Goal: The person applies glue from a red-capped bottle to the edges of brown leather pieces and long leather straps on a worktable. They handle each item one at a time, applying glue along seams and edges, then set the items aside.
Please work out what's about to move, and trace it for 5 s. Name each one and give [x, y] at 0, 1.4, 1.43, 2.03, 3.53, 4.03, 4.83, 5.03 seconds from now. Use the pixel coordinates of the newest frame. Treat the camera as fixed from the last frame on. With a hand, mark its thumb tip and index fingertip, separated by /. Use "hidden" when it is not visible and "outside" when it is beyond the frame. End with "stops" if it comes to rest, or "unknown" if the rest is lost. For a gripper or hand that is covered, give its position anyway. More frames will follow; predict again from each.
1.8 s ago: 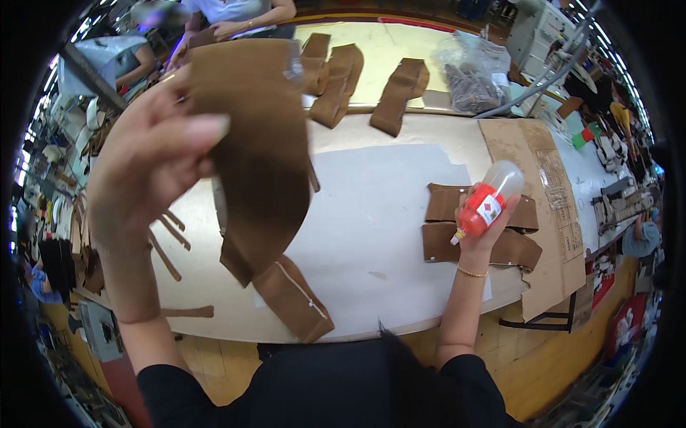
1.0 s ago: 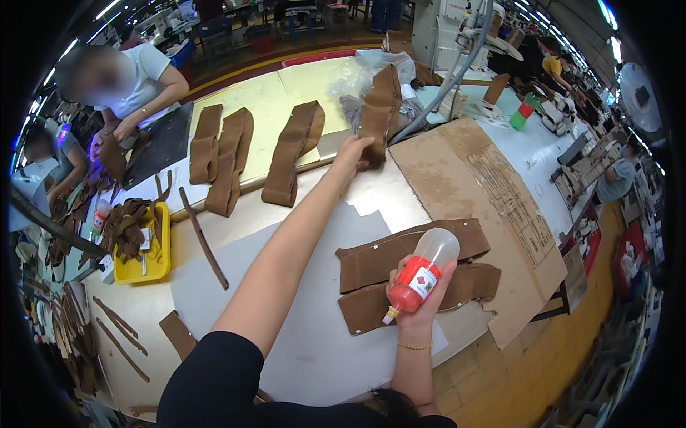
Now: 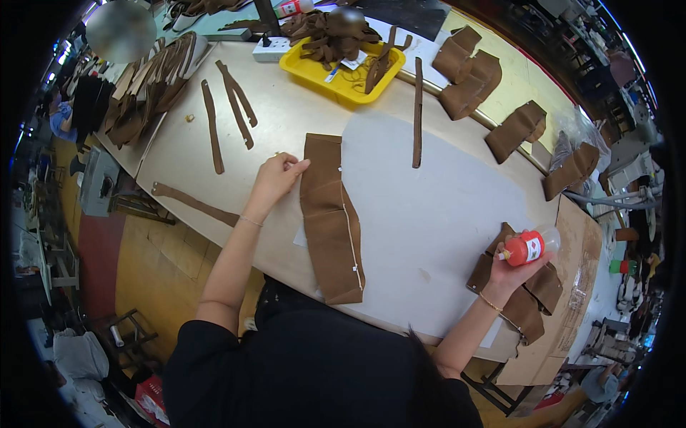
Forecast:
glue bottle with red label: [531, 246] [522, 228] [524, 226] [546, 172] [496, 180] [526, 142] [535, 85] [486, 78]
wide brown leather piece: [331, 217] [339, 218] [344, 213] [363, 206] [355, 184] [357, 174] [335, 197] [341, 207]
left hand: [306, 162]/[296, 162] [351, 272]/[349, 260] [363, 252]/[363, 245] [375, 255]/[383, 176] [367, 215]/[365, 150] [362, 183]/[368, 145] [343, 246]/[357, 177] [346, 259]/[363, 184]
right hand: [553, 256]/[527, 230] [548, 239]/[523, 213] [550, 238]/[526, 211] [604, 207]/[559, 134] [547, 233]/[519, 135] [591, 174]/[539, 99] [633, 129]/[560, 38] [609, 71]/[519, 2]

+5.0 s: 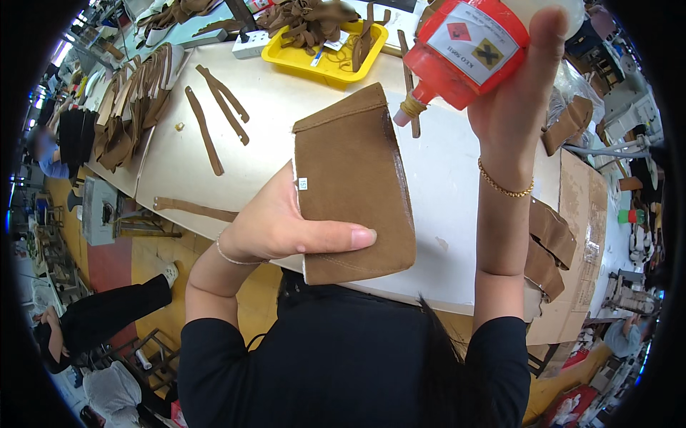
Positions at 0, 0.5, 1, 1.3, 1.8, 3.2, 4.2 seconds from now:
glue bottle with red label: [482, 37] [459, 55] [485, 102] [493, 126] [438, 146] [438, 53] [476, 100]
wide brown leather piece: [354, 184] [346, 181] [341, 171] [336, 163] [329, 143] [328, 183] [330, 171]
left hand: [372, 234]/[373, 157] [367, 226]/[369, 152] [363, 212]/[362, 147] [358, 194]/[358, 138] [304, 97]/[326, 91] [343, 223]/[351, 163] [310, 137]/[332, 134]
right hand: [598, 23]/outside [562, 37]/outside [575, 118]/[515, 44] [572, 148]/[520, 77] [487, 109]/[400, 113] outside [527, 70]/[426, 73]

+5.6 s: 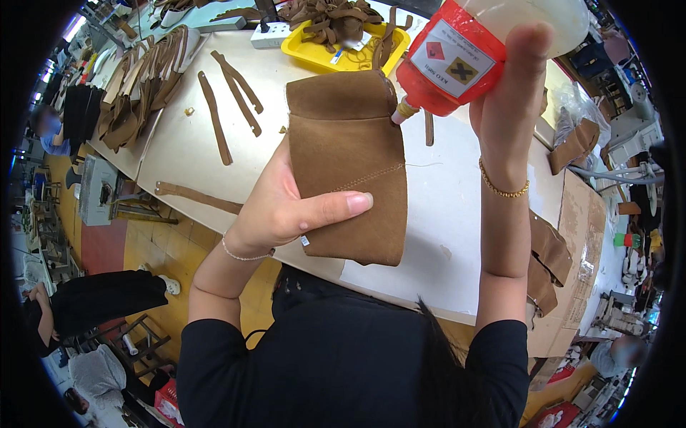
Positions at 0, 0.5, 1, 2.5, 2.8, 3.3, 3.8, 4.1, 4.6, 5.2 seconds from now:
glue bottle with red label: [477, 45] [490, 82] [494, 123] [531, 60] [498, 36] [496, 76] [505, 120] [511, 134] [518, 207] [518, 217]
wide brown leather piece: [347, 166] [347, 160] [343, 153] [354, 168] [360, 191] [359, 185] [360, 180] [360, 183] [374, 105] [588, 58]
left hand: [368, 198]/[356, 121] [369, 186]/[362, 117] [366, 165]/[365, 115] [375, 224]/[376, 148] [372, 266]/[376, 150] [381, 248]/[383, 154] [382, 237]/[384, 141] [386, 235]/[385, 142] [374, 45]/[387, 24] unknown
right hand: [577, 53]/outside [562, 90]/[512, 39] [548, 137]/[498, 70] [605, 95]/[540, 26] [601, 27]/outside [608, 83]/outside [593, 145]/[532, 58] [600, 194]/[534, 67] [546, 205]/[511, 186] [541, 220]/[512, 201]

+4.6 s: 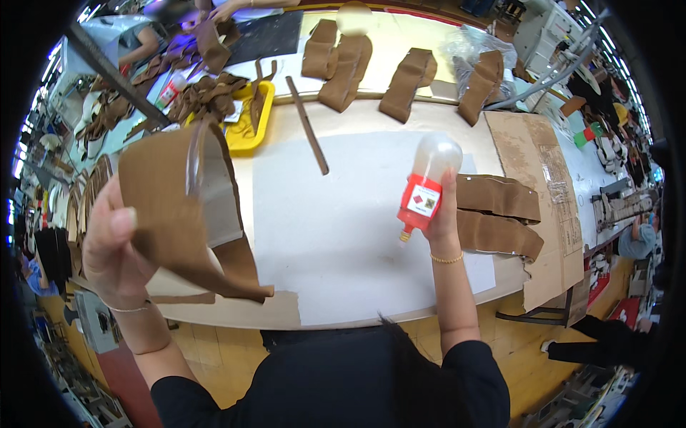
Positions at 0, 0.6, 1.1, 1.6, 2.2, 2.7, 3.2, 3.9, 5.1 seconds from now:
glue bottle with red label: [428, 185] [446, 189] [400, 114] [470, 16] outside outside [539, 175] [521, 193] [437, 178]
wide brown leather piece: [188, 209] outside [203, 39] [122, 134] [123, 139] [182, 92] outside [418, 74] [418, 74]
wide brown leather piece: [407, 83] [407, 83] [415, 72] [423, 50] [403, 13] [347, 42] stops
left hand: [127, 210]/[163, 150] outside unknown
right hand: [453, 167]/[414, 169] [471, 179]/[434, 178] [400, 96]/[397, 110] outside/[461, 7] outside outside [557, 161]/[518, 155] [543, 191]/[509, 180] [462, 164]/[422, 162]

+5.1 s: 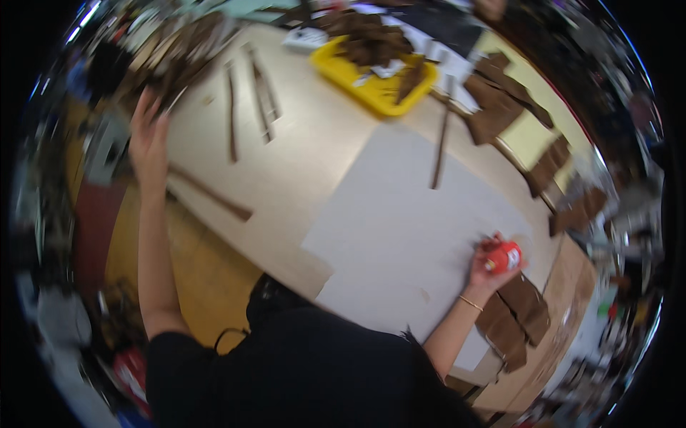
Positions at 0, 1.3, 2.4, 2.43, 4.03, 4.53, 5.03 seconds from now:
long brown leather strap: [411, 80] [411, 80] [411, 80] [411, 80] [402, 82] [403, 58] [321, 187]
long brown leather strap: [404, 83] [404, 83] [404, 83] [404, 83] [389, 85] [379, 58] [341, 171]
left hand: [162, 115]/[147, 93] [185, 153]/[185, 143] [274, 177]/[272, 170] [285, 181]/[283, 175] [431, 57]/[425, 55] [414, 9]/[422, 12] [322, 148]/[324, 133]

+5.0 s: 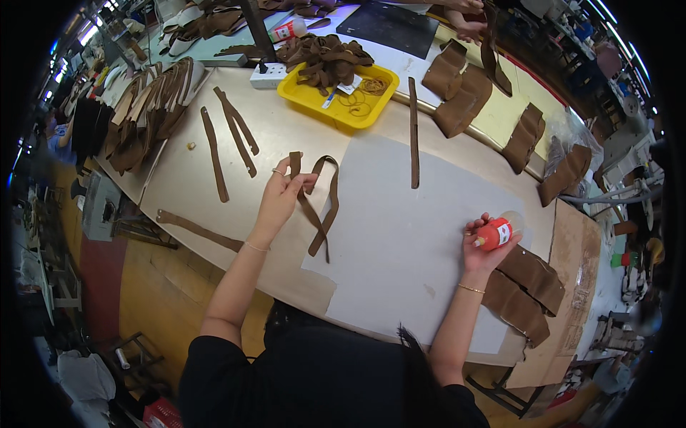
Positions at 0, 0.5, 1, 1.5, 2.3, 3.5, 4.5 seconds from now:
glue bottle with red label: [497, 232] [430, 219] [547, 242] [489, 158] [475, 131] [478, 140] [468, 170]
long brown leather strap: [309, 209] [363, 214] [451, 240] [427, 222] stops
left hand: [301, 172]/[301, 158] [350, 204]/[380, 215] [415, 276]/[424, 267] [399, 310]/[398, 322] [437, 186]/[441, 169] stops
right hand: [521, 236]/[494, 219] [461, 199]/[413, 205] [582, 241]/[536, 211] [516, 153]/[483, 146] [460, 129]/[471, 128] [469, 133]/[478, 137] [459, 163]/[467, 163]

